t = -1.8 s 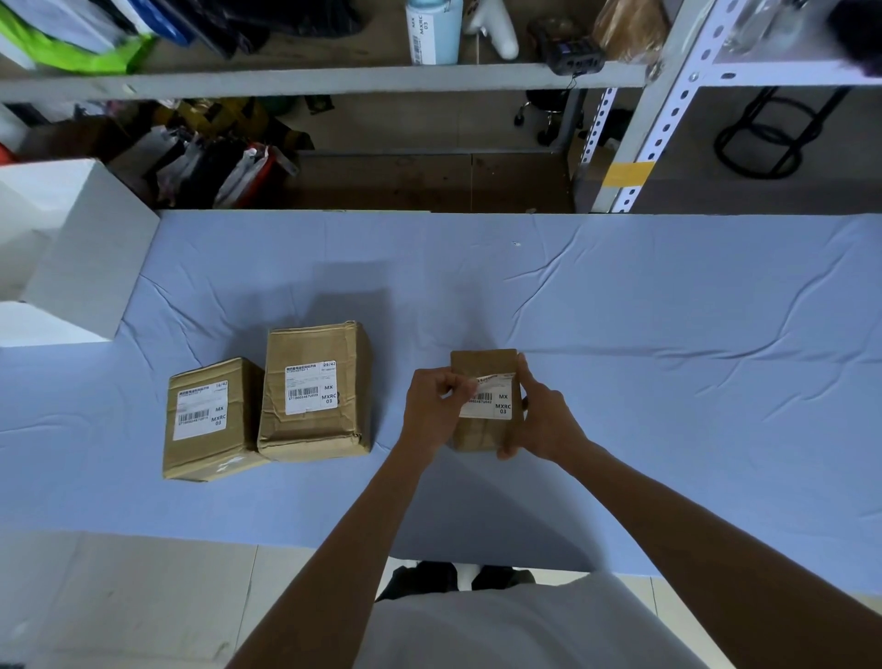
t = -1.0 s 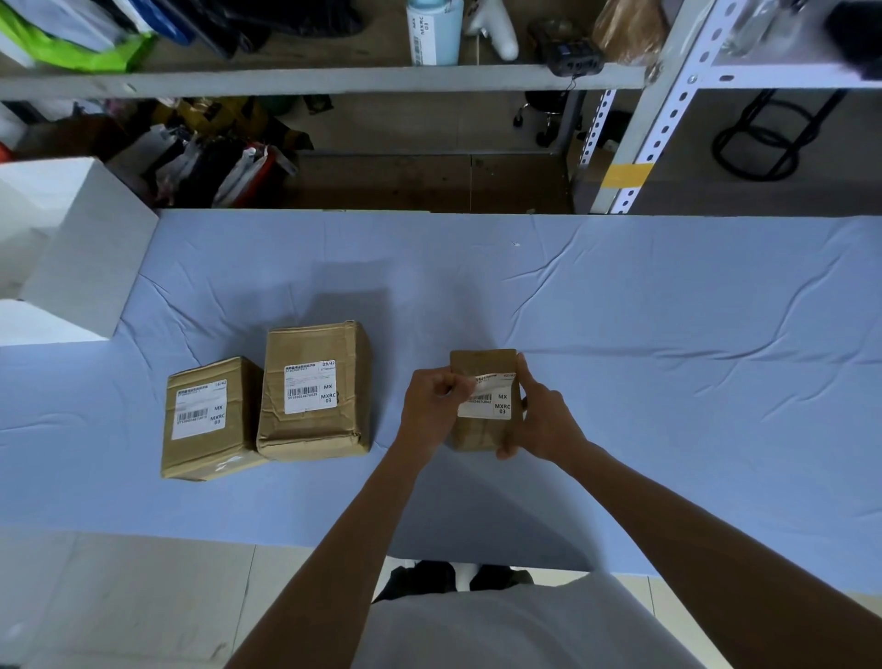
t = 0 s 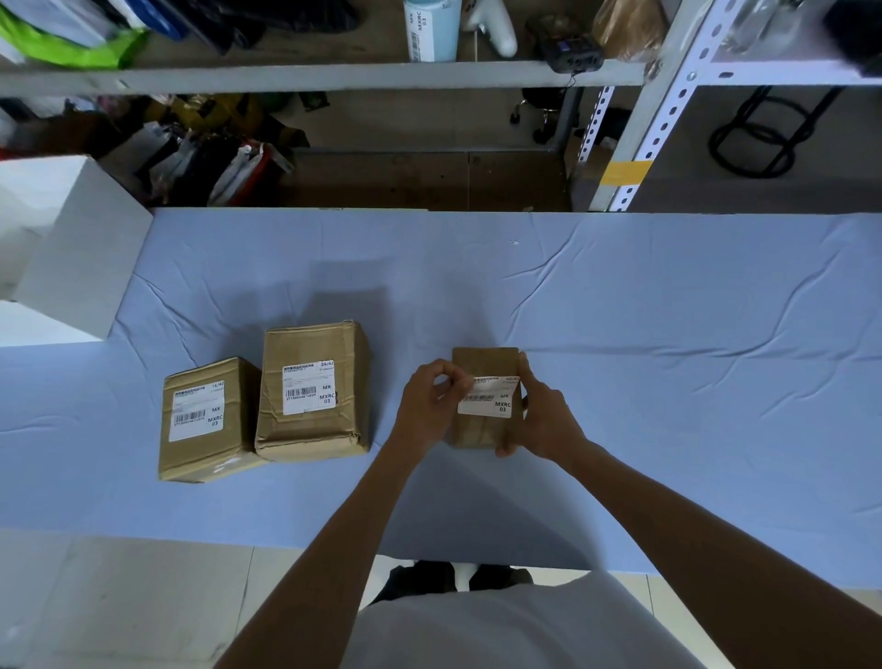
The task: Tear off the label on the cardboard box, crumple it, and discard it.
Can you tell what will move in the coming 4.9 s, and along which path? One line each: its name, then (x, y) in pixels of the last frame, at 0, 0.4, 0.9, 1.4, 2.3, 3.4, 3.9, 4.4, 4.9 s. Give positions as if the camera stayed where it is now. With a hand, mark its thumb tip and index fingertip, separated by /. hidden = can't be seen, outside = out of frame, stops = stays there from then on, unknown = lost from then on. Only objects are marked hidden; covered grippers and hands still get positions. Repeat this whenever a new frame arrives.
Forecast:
white barcode label: (488, 396) (488, 396) (489, 397) (489, 395) (490, 392) (481, 380) (452, 364) stops
left hand: (469, 375)/(464, 386) (468, 375)/(462, 386) (471, 379)/(464, 388) (471, 379)/(463, 387) (476, 375)/(467, 386) (454, 362)/(452, 374) (421, 353)/(421, 363) (422, 354)/(426, 365) (420, 359)/(424, 370)
right hand: (499, 451)/(519, 353) (498, 452)/(520, 352) (499, 451)/(517, 354) (500, 449)/(522, 349) (497, 447)/(523, 350) (494, 446)/(520, 347) (475, 417)/(517, 348) (468, 414)/(514, 365) (464, 409)/(514, 355)

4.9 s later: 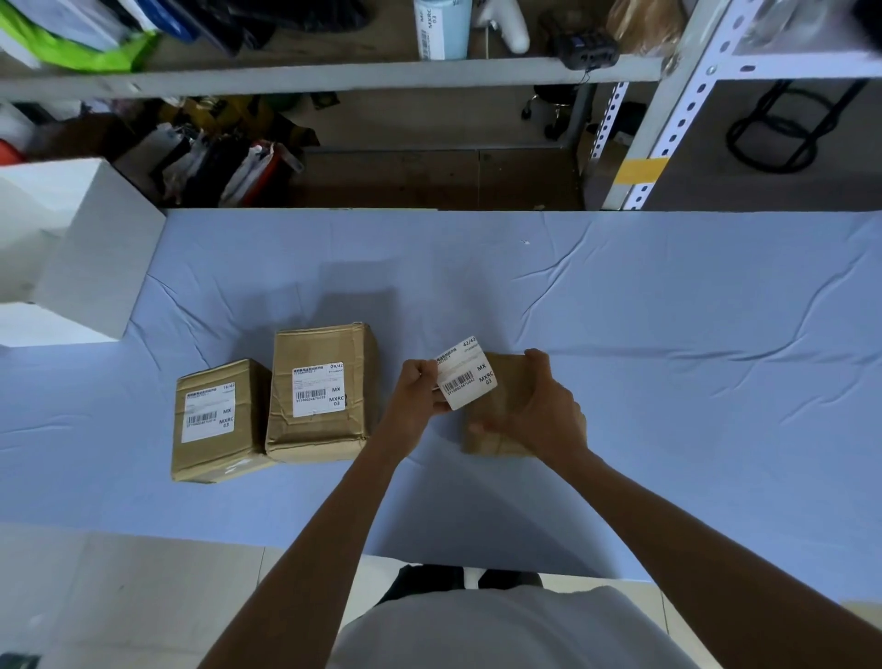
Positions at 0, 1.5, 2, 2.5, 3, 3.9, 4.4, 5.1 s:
white barcode label: (464, 372) (464, 384) (460, 363) (467, 353) (468, 349) (476, 336) (479, 319) (476, 331)
left hand: (430, 362)/(434, 373) (431, 365)/(431, 380) (426, 347)/(424, 357) (457, 346)/(458, 335) (465, 342)/(459, 341) (473, 335)/(471, 331) (470, 301)/(477, 329) (470, 325)/(473, 328)
right hand: (474, 413)/(525, 359) (526, 382)/(522, 363) (477, 375)/(481, 336) (468, 368)/(469, 358) (465, 345)/(457, 351) (476, 343)/(477, 339) (476, 329)/(478, 320) (484, 329)/(482, 340)

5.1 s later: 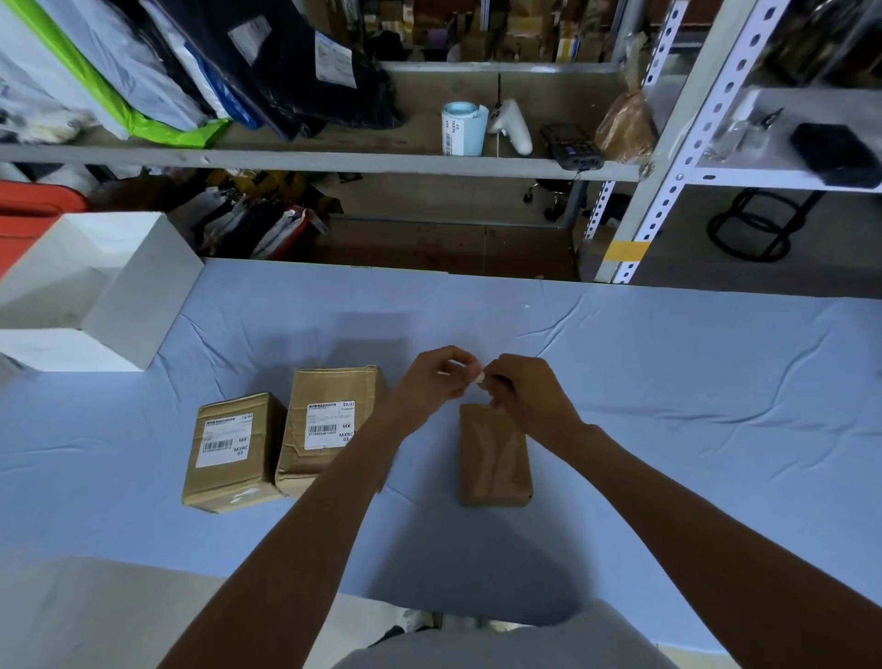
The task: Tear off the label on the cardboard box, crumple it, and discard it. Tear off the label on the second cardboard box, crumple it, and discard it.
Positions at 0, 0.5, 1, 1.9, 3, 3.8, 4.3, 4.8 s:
white barcode label: (481, 375) (467, 372) (457, 365) (391, 405) (60, 355) hidden hidden hidden
left hand: (476, 370)/(479, 372) (463, 372)/(469, 380) (456, 353)/(463, 367) (394, 411)/(398, 404) (79, 357)/(73, 359) (35, 266)/(36, 270) (74, 292)/(72, 296) (201, 351)/(193, 347)
right hand: (488, 373)/(486, 384) (468, 371)/(470, 364) (456, 359)/(456, 363) (403, 395)/(388, 410) (120, 361)/(143, 345) (72, 293)/(90, 285) (94, 303)/(121, 293) (216, 352)/(242, 332)

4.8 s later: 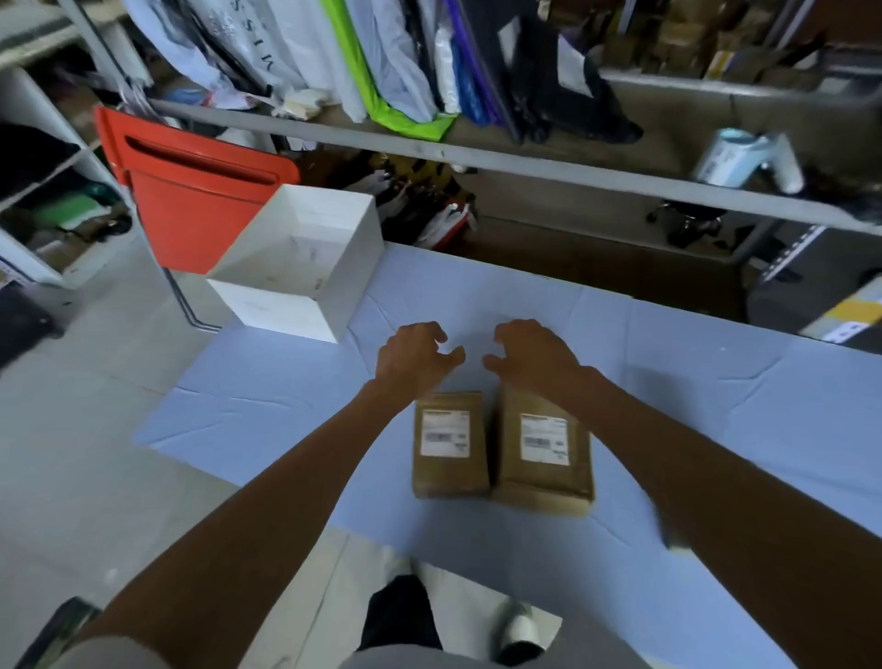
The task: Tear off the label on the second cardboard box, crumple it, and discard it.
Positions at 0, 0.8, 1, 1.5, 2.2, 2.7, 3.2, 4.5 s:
large cardboard box: (544, 446) (544, 446) (538, 440) (537, 438) (590, 437) (584, 443) stops
left hand: (465, 345)/(445, 338) (533, 408)/(518, 400) (532, 411)/(520, 400) (530, 414)/(522, 399) (566, 433)/(568, 406) (562, 440)/(568, 415) (561, 440)/(561, 414) (554, 442)/(561, 416)
right hand: (481, 350)/(494, 332) (584, 408)/(592, 403) (579, 424)/(590, 416) (584, 435)/(594, 433) (630, 456)/(643, 447) (627, 456)/(636, 451) (629, 455)/(630, 453) (626, 454)/(630, 455)

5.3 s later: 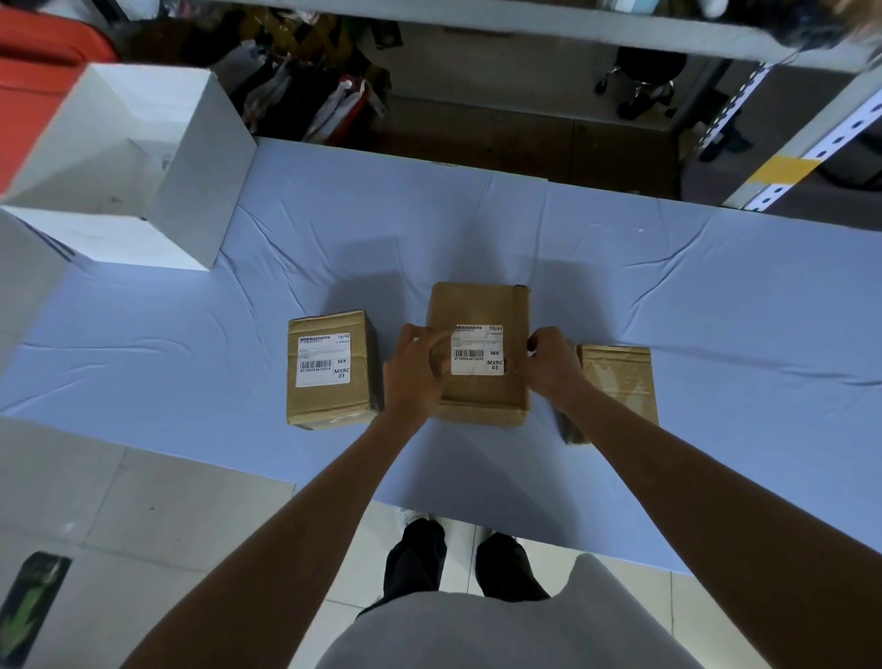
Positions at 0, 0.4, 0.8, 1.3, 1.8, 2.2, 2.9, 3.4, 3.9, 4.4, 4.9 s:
left hand: (439, 356)/(449, 328) (448, 356)/(460, 357) (454, 330)/(449, 327) (457, 328)/(453, 328) (449, 323)/(445, 332) (438, 334)/(442, 330) (457, 337)/(452, 330) (458, 330)/(452, 333) (460, 328)/(452, 330) (461, 330)/(455, 336) (460, 331)/(457, 337)
right hand: (519, 356)/(527, 355) (516, 361)/(527, 362) (514, 364)/(528, 360) (512, 366)/(526, 366) (513, 369)/(528, 371) (511, 368)/(531, 371) (523, 365)/(525, 374) (501, 384)/(523, 331) (498, 403)/(532, 323) stops

